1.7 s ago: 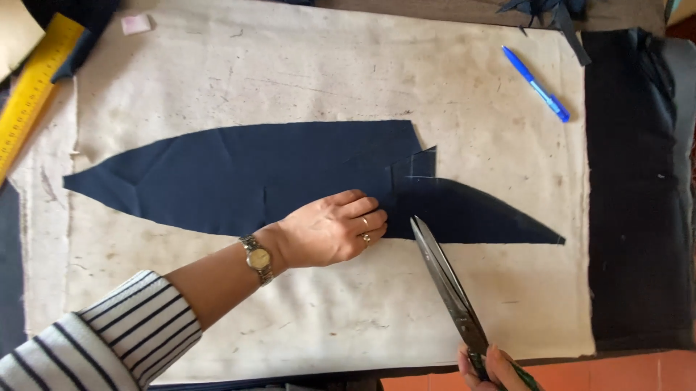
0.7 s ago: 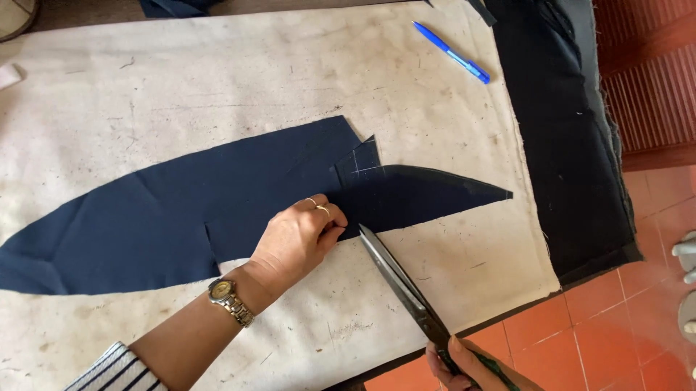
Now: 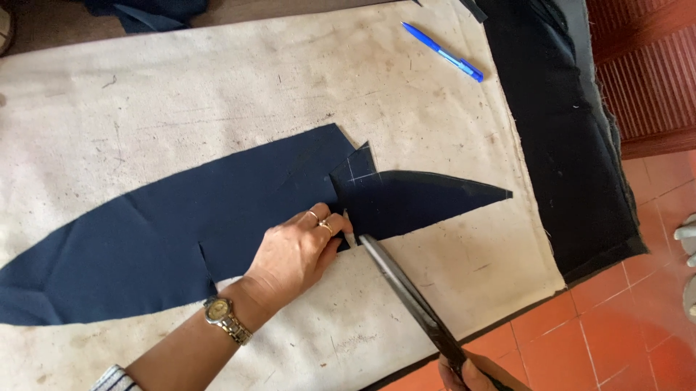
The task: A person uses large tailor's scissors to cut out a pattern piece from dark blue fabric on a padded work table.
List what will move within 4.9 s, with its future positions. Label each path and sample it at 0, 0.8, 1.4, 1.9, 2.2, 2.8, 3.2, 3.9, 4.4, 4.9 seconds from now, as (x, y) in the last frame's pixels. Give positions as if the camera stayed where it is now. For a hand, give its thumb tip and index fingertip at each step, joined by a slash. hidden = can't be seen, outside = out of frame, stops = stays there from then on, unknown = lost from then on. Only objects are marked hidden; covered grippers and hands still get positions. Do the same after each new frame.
large tailor's scissors with green handles: (410, 319) (382, 305) (386, 310) (381, 315) (382, 305) (373, 310) (371, 310) (371, 319) (370, 310) (372, 309)
left hand: (333, 237)/(348, 229) (332, 240)/(345, 218) (305, 227)/(325, 207) (303, 233)/(328, 215) (303, 234)/(329, 215) (320, 226)/(345, 223) (328, 233)/(351, 228) (319, 238)/(329, 232) (322, 235)/(333, 229) (314, 236)/(336, 215)

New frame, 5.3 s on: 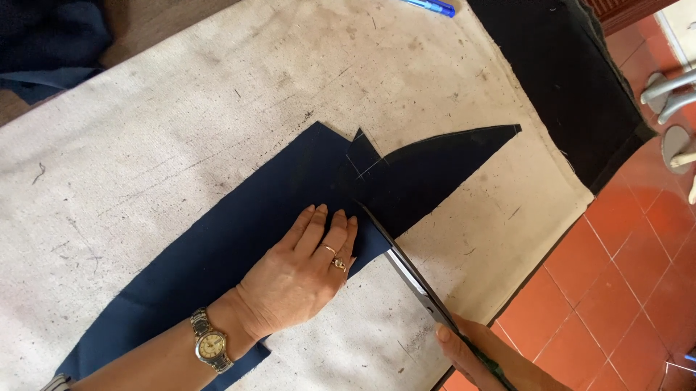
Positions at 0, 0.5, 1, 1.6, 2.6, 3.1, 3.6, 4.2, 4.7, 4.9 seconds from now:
large tailor's scissors with green handles: (433, 304) (435, 304) (434, 303) (427, 295) (428, 308) (425, 304) (425, 305) (427, 306) (419, 292) (419, 293)
left hand: (345, 256)/(357, 223) (350, 261)/(359, 227) (351, 259)/(358, 225) (351, 260)/(356, 224) (345, 258)/(343, 220) (345, 260)/(344, 222) (346, 261)/(345, 220) stops
right hand: (425, 342)/(413, 301) (420, 327)/(412, 296) (440, 335)/(430, 310) (423, 321)/(421, 303) (416, 317)/(438, 342) (417, 315)/(443, 340) (416, 315)/(440, 343) (417, 313)/(435, 341) (405, 302)/(431, 334) (406, 304)/(431, 334)

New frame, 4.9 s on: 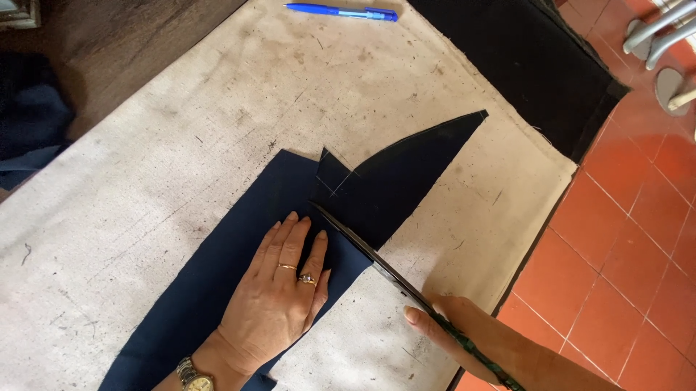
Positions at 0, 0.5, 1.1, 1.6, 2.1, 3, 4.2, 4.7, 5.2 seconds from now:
large tailor's scissors with green handles: (413, 294) (413, 293) (460, 226) (389, 131) (413, 23) (348, 1) (301, 44) (301, 45) (301, 75)
small pointed dark blue fabric scrap: hidden hidden (403, 178) (384, 176) (406, 74) (381, 83) stops
left hand: (332, 274)/(326, 233) (333, 271)/(328, 231) (333, 275)/(327, 235) (334, 268)/(324, 234) (367, 271)/(351, 244) (363, 167)/(311, 174) (356, 162)/(304, 175) stops
right hand: (401, 308)/(433, 333) (402, 306)/(434, 328) (459, 262)/(479, 276) (409, 157)/(414, 148) (440, 54)/(456, 33) outside (322, 21)/(299, 42) (324, 38)/outside (325, 66)/(327, 37)

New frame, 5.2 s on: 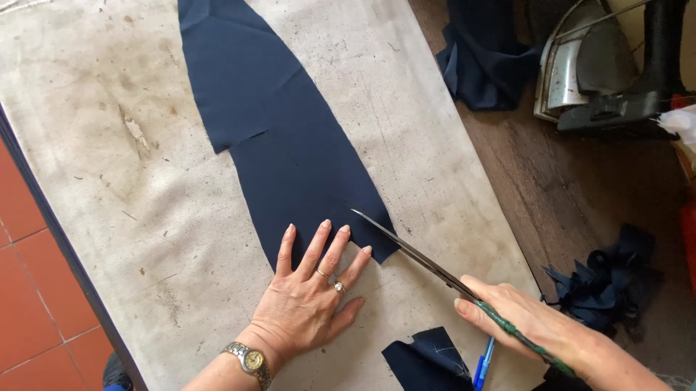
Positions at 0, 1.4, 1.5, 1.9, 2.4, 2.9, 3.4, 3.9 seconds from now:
large tailor's scissors with green handles: (452, 282) (427, 273) (427, 272) (422, 267) (416, 268) (398, 254) (374, 245) (365, 245)
left hand: (363, 304)/(370, 251) (348, 266)/(326, 204) (337, 235)/(292, 170) (329, 231)/(273, 161) (328, 231)/(271, 162) (327, 231)/(271, 160) stops
right hand: (455, 307)/(479, 318) (424, 291)/(452, 310) (423, 291)/(452, 309) (418, 288)/(447, 304) (450, 350)/(430, 271) (394, 275)/(425, 292) (387, 300)/(382, 265) (362, 266)/(385, 293)

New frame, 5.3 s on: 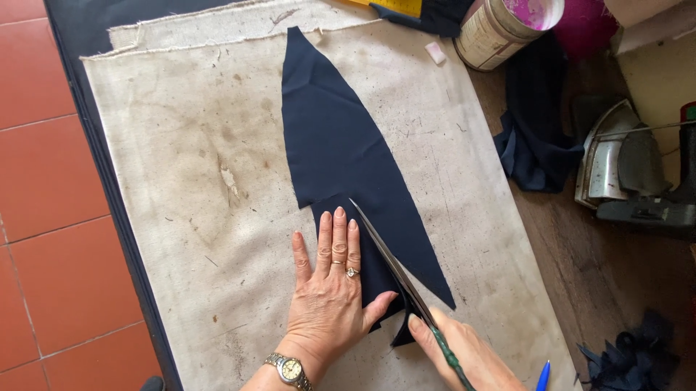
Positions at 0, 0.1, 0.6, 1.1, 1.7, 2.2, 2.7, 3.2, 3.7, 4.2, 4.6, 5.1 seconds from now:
large tailor's scissors with green handles: (413, 296) (409, 290) (428, 272) (509, 312) (495, 319) stops
large tapered dark blue fabric piece: (341, 165) (341, 165) (341, 165) (341, 165) (339, 67) (301, 32) stops
left hand: (397, 293)/(353, 222) (397, 293)/(352, 222) (398, 293)/(355, 221) (395, 289)/(356, 221) (330, 13)/(331, 9) (260, 197)/(295, 185) (297, 214)/(334, 210) (339, 267)/(378, 212) (344, 267)/(385, 215) (347, 265)/(386, 213) (341, 267)/(381, 214) (298, 220)/(332, 209)
right hand: (407, 316)/(403, 335) (402, 310)/(405, 334) (423, 295)/(427, 310) (490, 323)/(511, 331) (484, 360)/(517, 344) (474, 375)/(470, 355) (463, 349)/(455, 328) (482, 302)/(521, 289) (430, 257)/(470, 241) (465, 260)/(495, 244) (370, 255)/(419, 239) (369, 253)/(415, 238)

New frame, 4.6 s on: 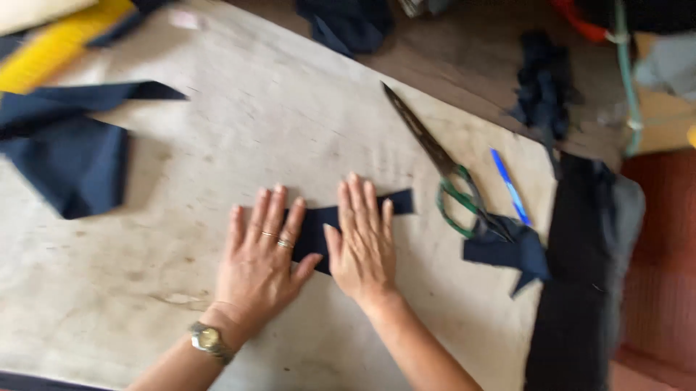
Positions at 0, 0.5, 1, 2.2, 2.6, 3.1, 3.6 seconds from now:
small pointed dark blue fabric scrap: (511, 249) (511, 249) (511, 249) (511, 249) (511, 249) (557, 268) (606, 225)
left hand: (318, 255)/(300, 198) (258, 268)/(268, 237) (251, 270)/(264, 238) (213, 254)/(212, 238) (219, 250)/(220, 239) (217, 243)/(219, 237) (222, 243)/(224, 242)
right hand: (326, 225)/(341, 182) (325, 223)/(338, 180) (292, 205)/(308, 146) (418, 172)/(429, 146) (518, 247)/(524, 216) (567, 276)/(566, 273) (626, 240)/(624, 234)

